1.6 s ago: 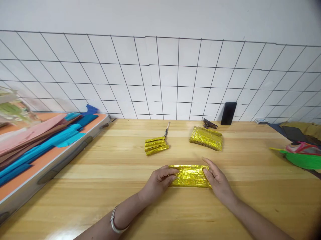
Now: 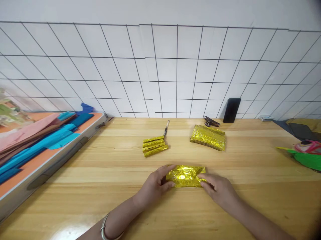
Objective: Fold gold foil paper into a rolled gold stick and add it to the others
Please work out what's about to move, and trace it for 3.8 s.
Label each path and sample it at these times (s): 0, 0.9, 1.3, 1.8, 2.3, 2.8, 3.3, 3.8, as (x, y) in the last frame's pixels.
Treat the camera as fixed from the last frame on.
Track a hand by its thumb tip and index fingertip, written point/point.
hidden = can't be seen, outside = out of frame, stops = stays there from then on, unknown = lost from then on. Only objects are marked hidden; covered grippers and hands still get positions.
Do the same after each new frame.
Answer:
left hand: (173, 183)/(175, 167) (176, 190)/(186, 179) (182, 200)/(186, 178) (181, 205)/(187, 180) (181, 208)/(188, 182) (181, 208)/(188, 182) (181, 208)/(189, 186) (179, 209)/(189, 186)
right hand: (203, 183)/(197, 177) (205, 190)/(190, 178) (203, 190)/(189, 178) (197, 197)/(190, 179) (198, 200)/(190, 180) unknown

